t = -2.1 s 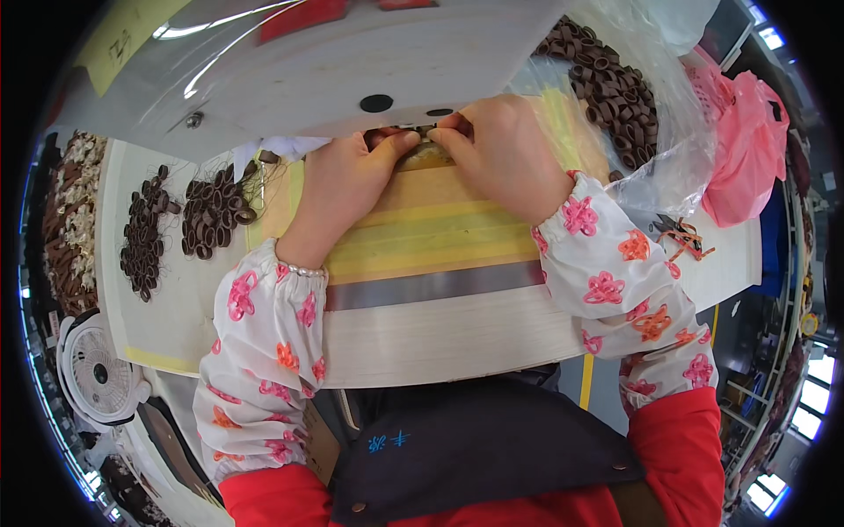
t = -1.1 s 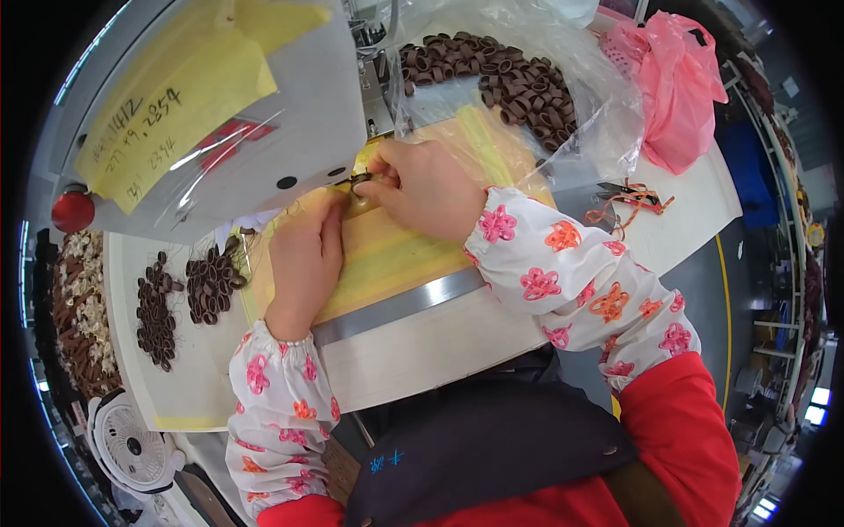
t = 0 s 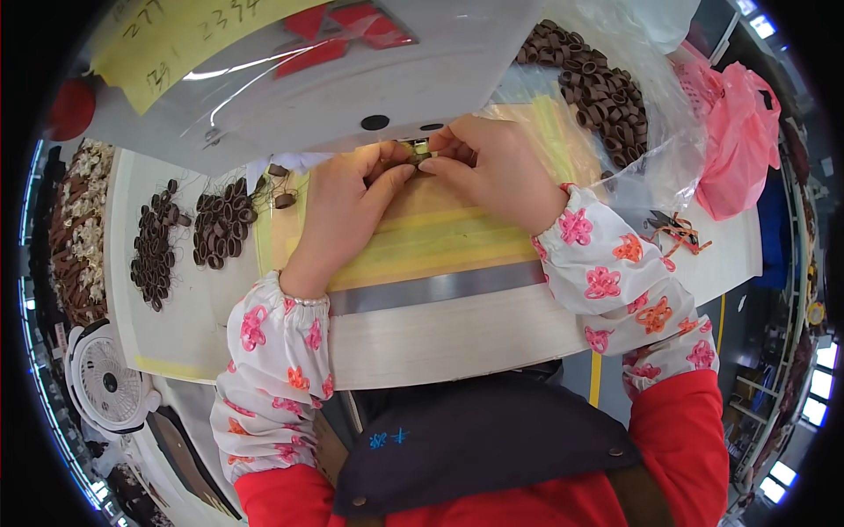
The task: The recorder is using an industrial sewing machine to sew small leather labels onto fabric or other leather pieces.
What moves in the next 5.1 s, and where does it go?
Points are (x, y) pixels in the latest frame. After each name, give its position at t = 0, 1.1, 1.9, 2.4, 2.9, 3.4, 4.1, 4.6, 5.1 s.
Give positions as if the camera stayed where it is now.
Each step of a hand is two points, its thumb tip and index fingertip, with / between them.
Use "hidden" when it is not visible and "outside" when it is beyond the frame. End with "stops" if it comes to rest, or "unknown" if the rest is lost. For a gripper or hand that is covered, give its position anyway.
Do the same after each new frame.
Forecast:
brown leather loop: (417, 161) (424, 143) (423, 141) (323, 192) stops
brown leather loop: hidden hidden hidden hidden hidden hidden (579, 119) (429, 168) hidden
left hand: (409, 171)/(405, 159) (412, 150)/(393, 161) (405, 150)/(390, 158) (288, 205)/(286, 199) (386, 162)/(375, 147) (423, 193)/(418, 183) (418, 181)/(414, 177) (426, 183)/(419, 175) (433, 179)/(423, 177)
right hand: (431, 161)/(440, 151) (439, 144)/(448, 139) (433, 148)/(443, 141) (627, 79)/(633, 73) (627, 104)/(626, 90) (558, 100)/(554, 88) (583, 128)/(582, 111) (437, 177)/(428, 155) (441, 183)/(427, 165)

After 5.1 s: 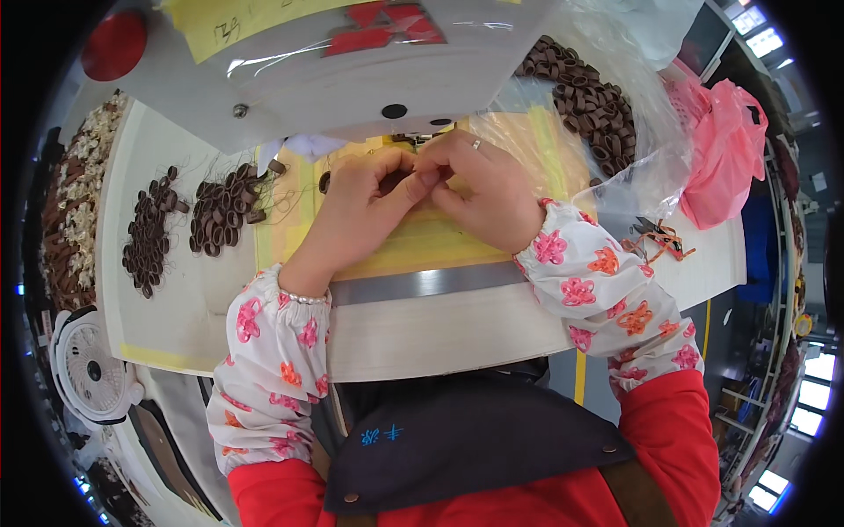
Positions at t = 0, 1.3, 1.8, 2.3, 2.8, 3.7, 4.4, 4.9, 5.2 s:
brown leather loop: hidden hidden (427, 146) (425, 147) (426, 147) (422, 148) (443, 218) (427, 157) (426, 148)
left hand: (433, 178)/(422, 177) (417, 184)/(413, 180) (418, 152)/(402, 151) (414, 152)/(397, 151) (411, 150)/(396, 155) (397, 149)/(390, 143) (414, 181)/(420, 170) (414, 166)/(400, 163) (416, 155)/(395, 175)
right hand: (440, 182)/(428, 164) (431, 188)/(429, 168) (435, 155)/(441, 142) (439, 147)/(444, 141) (442, 146)/(454, 143) (437, 147)/(451, 140) (445, 232)/(443, 219) (438, 156)/(446, 145) (444, 148)/(449, 143)

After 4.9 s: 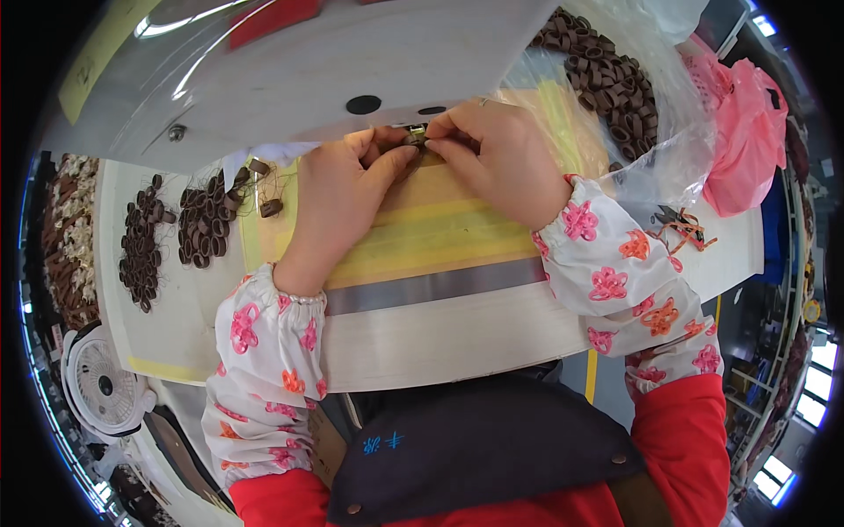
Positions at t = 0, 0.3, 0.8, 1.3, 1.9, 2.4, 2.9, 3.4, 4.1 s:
brown leather loop: (421, 145) (419, 135) (420, 135) (419, 132) (414, 129) (248, 234) stops
brown leather loop: hidden hidden hidden hidden hidden hidden (440, 141) (429, 157) hidden
left hand: (408, 155)/(393, 152) (410, 142)/(389, 165) (405, 143)/(381, 165) (407, 138)/(374, 175) (403, 137)/(387, 145) (291, 190)/(286, 173) (391, 152)/(372, 137) (422, 170)/(417, 150) (429, 184)/(414, 166)
right hand: (434, 144)/(443, 130) (440, 133)/(446, 127) (441, 132)/(453, 125) (438, 129)/(449, 128) (429, 132)/(449, 129) (619, 63)/(624, 54) (450, 133)/(441, 132) (430, 151)/(431, 153) (434, 183)/(420, 169)

